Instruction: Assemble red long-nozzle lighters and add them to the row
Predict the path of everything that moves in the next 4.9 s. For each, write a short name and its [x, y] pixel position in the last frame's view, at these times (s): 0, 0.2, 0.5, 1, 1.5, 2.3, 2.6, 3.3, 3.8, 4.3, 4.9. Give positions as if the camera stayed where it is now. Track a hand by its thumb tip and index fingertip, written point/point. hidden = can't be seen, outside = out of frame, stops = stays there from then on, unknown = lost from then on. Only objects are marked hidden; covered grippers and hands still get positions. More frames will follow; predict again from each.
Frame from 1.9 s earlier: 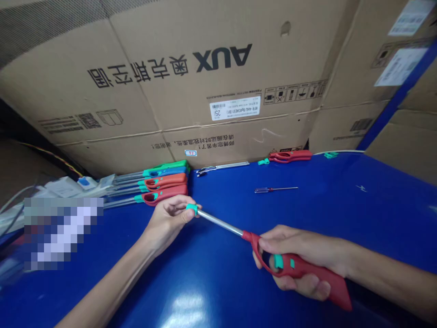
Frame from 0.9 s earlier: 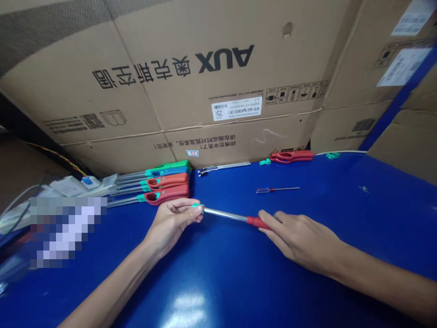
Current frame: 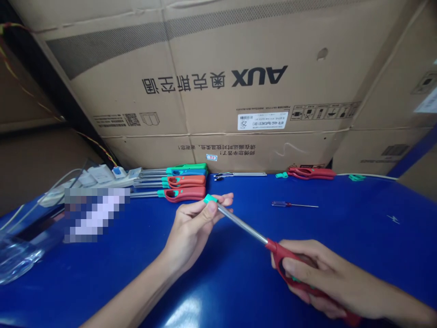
red long-nozzle lighter: [283, 259] [288, 280] [278, 262] [300, 233] [297, 245] [302, 257] [305, 263] [309, 257] [284, 223] [281, 227] [280, 237]
green nozzle collar: [211, 200] [211, 203] [208, 201] [243, 211] [255, 226] [290, 252] [294, 235] [308, 231] [257, 215] [259, 221] [270, 233]
left hand: [219, 202]/[225, 202] [219, 207]/[226, 206] [219, 203]/[224, 202] [264, 219]/[268, 207] [282, 239]/[296, 216] unknown
right hand: [279, 260]/[275, 276] [281, 261]/[286, 299] [272, 258]/[273, 282] [296, 233]/[284, 220] [297, 253]/[283, 239] unknown

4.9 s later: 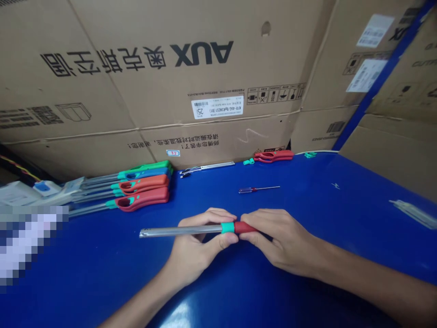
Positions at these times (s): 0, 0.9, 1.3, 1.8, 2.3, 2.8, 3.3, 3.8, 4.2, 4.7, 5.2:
red long-nozzle lighter: [242, 228] [247, 231] [244, 237] [226, 221] [205, 209] [198, 202] [198, 204] [201, 193] [201, 194] [198, 228] [221, 241]
green nozzle collar: [228, 228] [227, 224] [228, 218] [214, 206] [193, 192] [185, 187] [187, 190] [189, 190] [188, 193] [182, 235] hidden
left hand: [237, 236]/[236, 225] [240, 228]/[245, 226] [230, 221]/[236, 211] [219, 207]/[220, 207] [198, 191]/[200, 186] [193, 189]/[195, 184] [194, 196]/[197, 190] [212, 199]/[210, 199] [212, 196]/[212, 206] [241, 260]/[235, 268] [234, 244]/[235, 237]
right hand: [244, 230]/[249, 239] [238, 240]/[251, 256] [237, 229]/[236, 248] [236, 227]/[227, 244] [239, 228]/[235, 248] [240, 237]/[242, 243] [236, 242]/[244, 247] [245, 207]/[241, 200] [245, 207]/[243, 189] [244, 227]/[248, 206] [247, 242]/[244, 224]

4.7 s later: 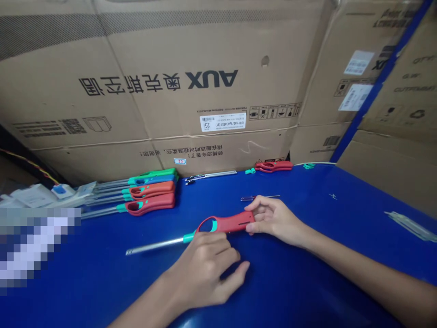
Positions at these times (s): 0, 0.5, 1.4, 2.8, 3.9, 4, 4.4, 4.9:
red long-nozzle lighter: [206, 230] [226, 243] [228, 246] stops
green nozzle collar: [188, 238] hidden hidden [180, 252] stops
tiny metal screw: hidden hidden [334, 195] [247, 239] hidden hidden hidden hidden
left hand: [244, 263]/[238, 270] [237, 248]/[238, 242] [238, 249]/[238, 239] [245, 257]/[239, 245] stops
right hand: [246, 231]/[250, 212] [250, 246]/[246, 230] [335, 197]/[333, 194] [254, 239]/[248, 241] [257, 245]/[251, 251] [258, 245]/[250, 251] [258, 248]/[250, 253] [259, 247]/[253, 253]

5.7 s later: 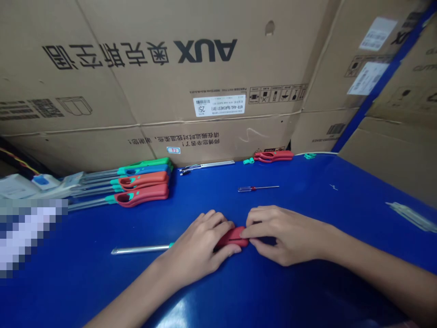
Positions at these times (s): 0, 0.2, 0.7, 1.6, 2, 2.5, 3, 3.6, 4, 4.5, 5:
left hand: [241, 248]/[236, 234] [240, 250]/[236, 235] [241, 249]/[237, 235] [240, 248]/[237, 234] [240, 248]/[237, 234] [240, 248]/[237, 234] [240, 249]/[236, 238] [242, 251]/[236, 242] stops
right hand: [255, 240]/[242, 245] [255, 235]/[244, 241] [255, 238]/[248, 244] [257, 237]/[247, 243] [257, 238]/[245, 243] [257, 240]/[245, 245] [248, 236]/[247, 241] [244, 237]/[254, 243] [244, 233]/[253, 243] [250, 236]/[252, 242] [250, 239]/[252, 247]

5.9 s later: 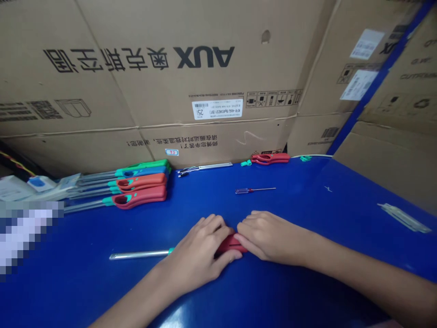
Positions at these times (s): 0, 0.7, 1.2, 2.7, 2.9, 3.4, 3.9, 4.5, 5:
small purple-handled screwdriver: [251, 190] [251, 190] [251, 190] [247, 209] [240, 215] [245, 221] [251, 219] [246, 217] [256, 221]
left hand: [240, 252]/[232, 244] [241, 254]/[234, 244] [240, 253]/[231, 245] [240, 253]/[244, 240] [239, 252]/[244, 242] stops
right hand: [239, 237]/[248, 242] [248, 239]/[249, 246] [247, 239]/[249, 244] [245, 217]/[245, 209] [242, 227]/[239, 221] [240, 231]/[242, 231] [237, 234]/[248, 231] [244, 230]/[244, 233] [235, 228]/[262, 233]

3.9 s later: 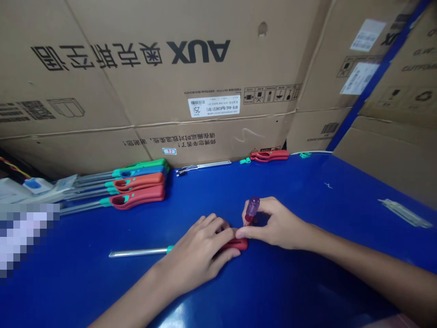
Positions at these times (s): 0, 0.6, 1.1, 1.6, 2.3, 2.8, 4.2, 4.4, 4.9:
small purple-handled screwdriver: [249, 218] [244, 216] [255, 220] [247, 208] [256, 209] [247, 216] [246, 212] stops
left hand: [238, 252]/[239, 244] [238, 251]/[241, 240] [237, 252]/[240, 242] [236, 249]/[238, 241] [236, 248]/[241, 236] [235, 247]/[237, 239] [246, 230]/[238, 218] [244, 231]/[236, 218] [237, 237]/[239, 217]
right hand: [235, 233]/[247, 230] [242, 229]/[242, 232] [233, 228]/[260, 232] [237, 229]/[245, 233] [245, 225]/[245, 220] [237, 231]/[243, 233] [245, 230]/[238, 223] [246, 227]/[236, 227] [234, 228]/[247, 222]

